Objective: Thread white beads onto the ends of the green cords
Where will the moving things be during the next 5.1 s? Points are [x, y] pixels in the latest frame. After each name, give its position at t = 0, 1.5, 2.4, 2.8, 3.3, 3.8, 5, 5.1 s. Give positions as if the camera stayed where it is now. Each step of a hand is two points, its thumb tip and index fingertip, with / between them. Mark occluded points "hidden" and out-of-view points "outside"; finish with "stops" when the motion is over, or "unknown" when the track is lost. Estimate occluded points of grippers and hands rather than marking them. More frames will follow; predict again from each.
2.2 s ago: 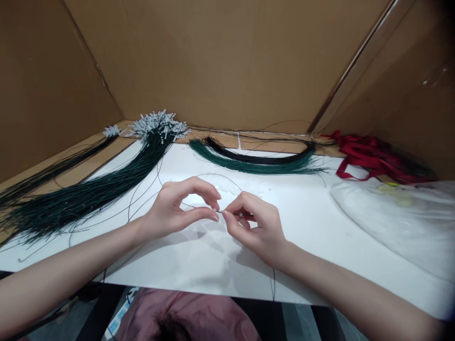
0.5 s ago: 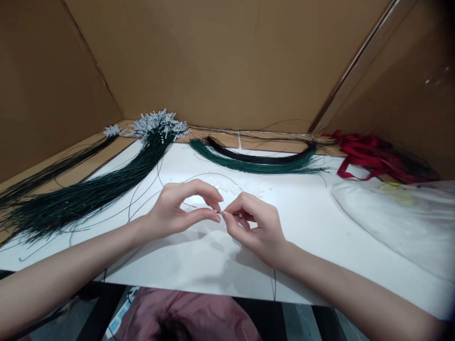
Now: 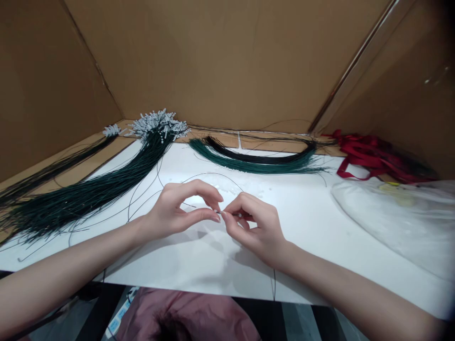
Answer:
right hand: [226, 214]/[232, 225] [225, 214]/[229, 223] [226, 215]/[228, 221] [226, 215]/[229, 222] [227, 215]/[229, 222] [226, 215]/[229, 222] [223, 216]/[224, 218] [223, 216]/[224, 218]

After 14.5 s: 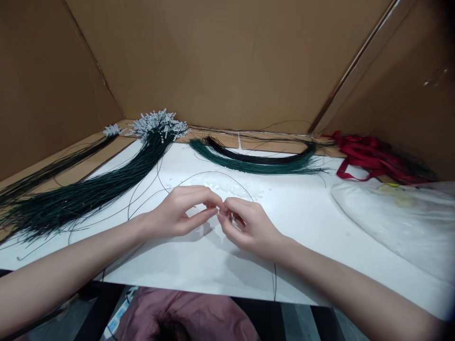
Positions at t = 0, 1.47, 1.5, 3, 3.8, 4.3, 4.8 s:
thin green cord: [221, 211] [218, 214] [218, 214] [234, 195] [237, 193] [229, 197] [231, 199]
left hand: [214, 212]/[223, 211] [209, 210]/[214, 216] [209, 211]/[214, 216] [210, 212]/[221, 206] [217, 205]/[223, 179] [212, 195]/[217, 198] [212, 193]/[218, 197]
right hand: [224, 219]/[230, 225] [224, 221]/[227, 228] [224, 221]/[227, 227] [239, 200]/[243, 210] [242, 198]/[247, 210] [233, 201]/[237, 210] [236, 191]/[233, 207]

